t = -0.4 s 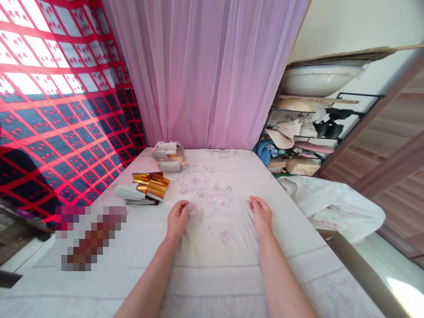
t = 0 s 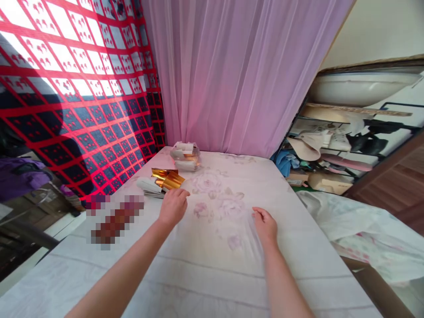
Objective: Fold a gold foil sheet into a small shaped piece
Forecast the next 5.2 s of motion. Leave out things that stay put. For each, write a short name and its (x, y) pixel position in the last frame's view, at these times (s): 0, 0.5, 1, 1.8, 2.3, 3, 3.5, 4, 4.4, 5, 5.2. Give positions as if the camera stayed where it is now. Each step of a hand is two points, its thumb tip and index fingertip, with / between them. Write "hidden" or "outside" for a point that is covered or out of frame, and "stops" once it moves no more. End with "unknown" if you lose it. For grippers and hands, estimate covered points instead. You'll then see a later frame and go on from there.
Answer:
gold foil sheet with white back: (172, 183) (174, 181) (210, 206) (221, 224) (222, 219) (215, 223) (210, 241) (213, 240) (211, 235) stops
left hand: (185, 201)/(190, 198) (174, 189)/(174, 195) (208, 217)/(208, 221) (220, 246)/(221, 246) (217, 240)/(219, 240) (197, 226)/(202, 210) (196, 226)/(205, 224) (200, 229)/(208, 227) (206, 232)/(206, 224) (205, 235)/(207, 226) (205, 235)/(207, 226)
right hand: (256, 212)/(253, 209) (257, 212)/(253, 209) (256, 211)/(252, 208) (231, 213)/(229, 212) (230, 209)/(230, 210) (228, 226)/(230, 226) (229, 249)/(223, 248) (223, 234)/(224, 238) (221, 229)/(220, 234) (218, 227)/(218, 228) (218, 226)/(218, 226)

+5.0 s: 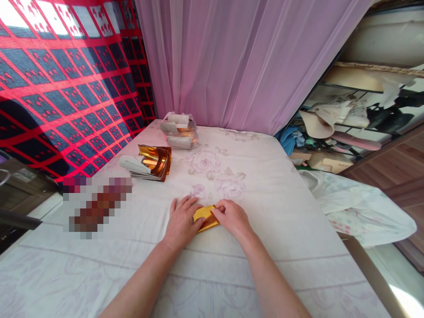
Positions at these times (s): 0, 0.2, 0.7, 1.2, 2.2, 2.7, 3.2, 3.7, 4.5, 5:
left hand: (202, 218)/(203, 208) (202, 218)/(203, 208) (201, 218)/(203, 209) (201, 218)/(204, 209) (197, 209)/(198, 202) (198, 210)/(198, 202) (198, 210)/(198, 204) (197, 210)/(200, 205) (200, 210)/(202, 212) (203, 219)/(202, 210)
right hand: (215, 210)/(215, 210) (216, 209)/(215, 209) (216, 209)/(215, 206) (216, 210)/(214, 206) (219, 212)/(219, 214) (221, 213)/(220, 214) (221, 213)/(220, 216) (221, 213)/(218, 214) (223, 213)/(220, 211) (220, 215)/(215, 219)

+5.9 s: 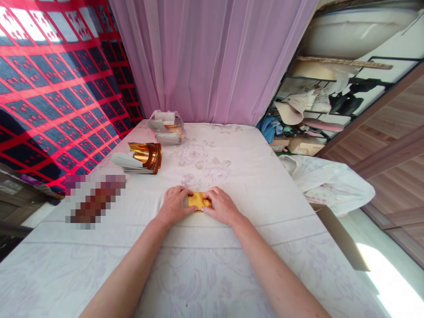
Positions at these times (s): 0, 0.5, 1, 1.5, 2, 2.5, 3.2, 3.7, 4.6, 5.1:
left hand: (196, 207)/(193, 196) (195, 207)/(192, 195) (194, 209)/(193, 196) (193, 210)/(193, 196) (190, 202)/(189, 194) (197, 207)/(193, 201) (195, 211)/(191, 198) (188, 213)/(189, 199) stops
right hand: (203, 207)/(205, 201) (200, 208)/(204, 199) (212, 209)/(208, 199) (209, 206)/(202, 207) (204, 206)/(200, 208) (206, 206)/(202, 205) (207, 206)/(204, 207) (208, 205)/(204, 208) (210, 209)/(205, 210) (218, 208)/(206, 212)

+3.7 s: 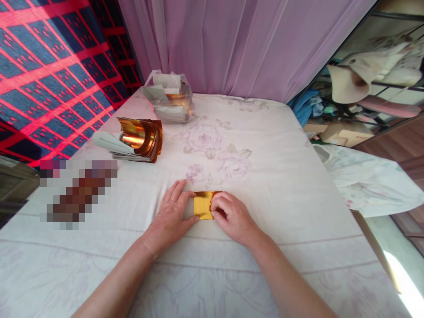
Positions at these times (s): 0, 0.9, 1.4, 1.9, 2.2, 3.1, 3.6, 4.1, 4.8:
gold foil sheet with white back: (205, 205) (206, 205) (207, 205) (208, 207) (210, 210) (211, 209) (216, 202) stops
left hand: (192, 215)/(194, 198) (191, 214)/(194, 199) (189, 214)/(194, 196) (194, 203)/(197, 196) (193, 203)/(198, 197) (197, 202)/(198, 190) (206, 214)/(210, 207) (207, 215)/(208, 209) (203, 212)/(208, 207)
right hand: (217, 210)/(213, 214) (220, 215)/(215, 218) (230, 216)/(216, 221) (224, 217)/(222, 220) (224, 205)/(223, 192) (224, 199)/(220, 201) (229, 193)/(225, 195) (229, 194)/(226, 193) (218, 208)/(217, 209)

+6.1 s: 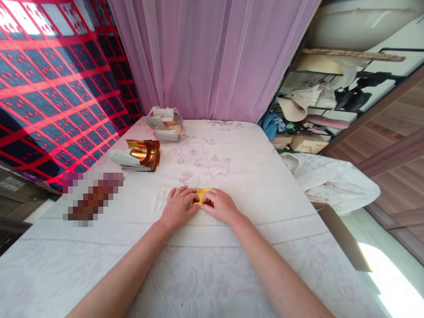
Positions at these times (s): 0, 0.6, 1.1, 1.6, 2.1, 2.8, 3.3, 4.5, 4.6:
right hand: (202, 205)/(204, 205) (215, 207)/(213, 207) (225, 208)/(216, 204) (204, 221)/(202, 205) (216, 220)/(216, 208) (213, 207)/(216, 188) (215, 208)/(214, 204) (216, 200)/(216, 204) (215, 200)/(217, 205)

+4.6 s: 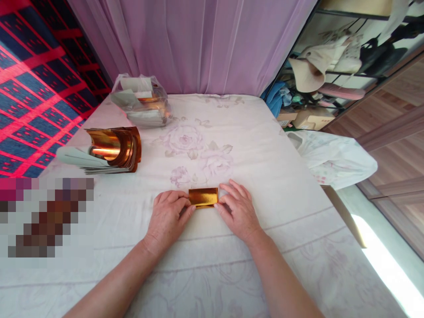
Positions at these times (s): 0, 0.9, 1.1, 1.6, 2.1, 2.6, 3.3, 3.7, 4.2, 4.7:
left hand: (192, 205)/(191, 208) (208, 225)/(215, 213) (214, 234)/(215, 213) stops

